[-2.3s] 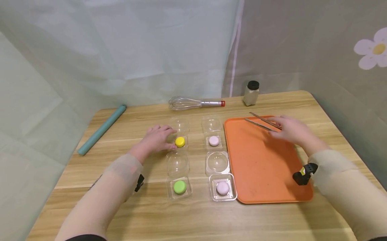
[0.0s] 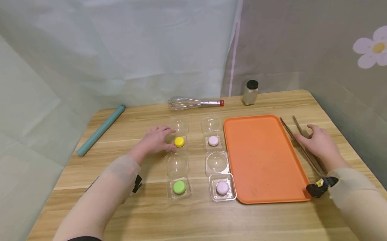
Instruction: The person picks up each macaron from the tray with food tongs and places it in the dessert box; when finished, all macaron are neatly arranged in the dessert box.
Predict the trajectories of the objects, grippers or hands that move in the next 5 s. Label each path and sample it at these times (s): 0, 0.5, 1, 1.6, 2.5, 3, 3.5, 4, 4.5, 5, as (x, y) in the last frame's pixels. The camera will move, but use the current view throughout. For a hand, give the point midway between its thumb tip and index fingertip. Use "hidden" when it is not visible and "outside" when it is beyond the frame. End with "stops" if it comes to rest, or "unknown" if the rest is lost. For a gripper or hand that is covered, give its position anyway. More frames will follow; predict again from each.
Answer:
left hand: (169, 139) (168, 136) (174, 144) (181, 155) (184, 158) (186, 159) (192, 158) (198, 159) stops
right hand: (297, 130) (290, 123) (264, 126) (251, 131) (251, 132) (246, 134) (234, 145) (225, 155) (222, 160) (221, 161)

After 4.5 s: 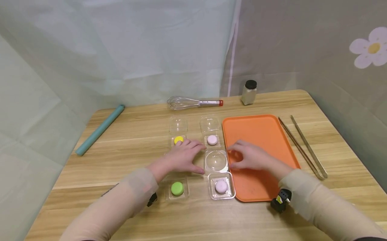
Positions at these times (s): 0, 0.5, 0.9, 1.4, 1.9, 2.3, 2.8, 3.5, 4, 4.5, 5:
clear plastic dome lid: (216, 161) (215, 161) (215, 160) (214, 155) (214, 153) (215, 150) (214, 148) (214, 146) (214, 148) (214, 152) (215, 154)
left hand: (200, 160) (199, 160) (199, 159) (197, 154) (198, 153) (199, 150) (201, 149) (198, 148) (201, 151) (202, 152) (203, 154)
right hand: (221, 159) (220, 160) (219, 159) (219, 153) (219, 151) (218, 150) (218, 148) (221, 152) (220, 150) (218, 153) (218, 155)

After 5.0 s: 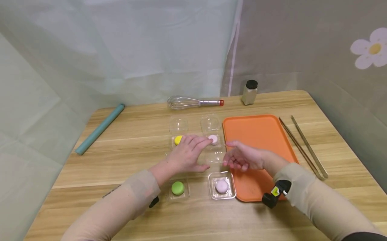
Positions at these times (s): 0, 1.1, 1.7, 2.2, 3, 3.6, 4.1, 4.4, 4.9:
clear plastic dome lid: (216, 154) (217, 157) (221, 161) (221, 174) (222, 184) (222, 186) (221, 184) stops
left hand: (204, 154) (205, 157) (209, 162) (209, 174) (209, 187) (209, 188) (208, 186) (208, 185) (209, 182)
right hand: (219, 155) (219, 158) (221, 162) (221, 172) (222, 186) (221, 188) (220, 186) (220, 185) (218, 181)

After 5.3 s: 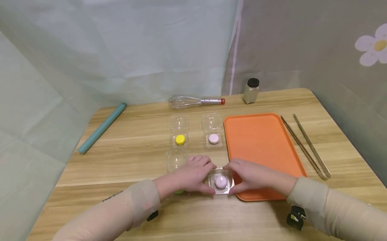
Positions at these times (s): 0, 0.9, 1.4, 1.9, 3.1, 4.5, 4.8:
left hand: (209, 182) (210, 181) (203, 175) (186, 166) (160, 160) (163, 156) (164, 156)
right hand: (219, 182) (221, 181) (216, 171) (199, 160) (181, 157) (181, 154) (182, 153)

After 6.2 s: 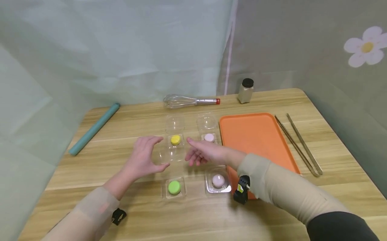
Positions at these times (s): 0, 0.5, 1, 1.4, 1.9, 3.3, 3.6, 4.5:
clear plastic dome lid: (172, 151) (176, 154) (178, 154) (177, 155) (176, 160) (176, 166) (175, 175) (175, 185)
left hand: (158, 153) (163, 156) (165, 156) (164, 155) (165, 159) (164, 169) (162, 176) (162, 188)
right hand: (180, 150) (180, 155) (181, 155) (179, 155) (179, 155) (174, 167) (173, 173) (175, 187)

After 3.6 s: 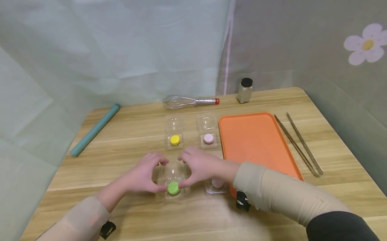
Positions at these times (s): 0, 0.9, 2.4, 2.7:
clear plastic dome lid: (174, 175) (173, 185) stops
left hand: (161, 176) (161, 188) stops
right hand: (172, 173) (174, 188) (172, 185) (174, 182)

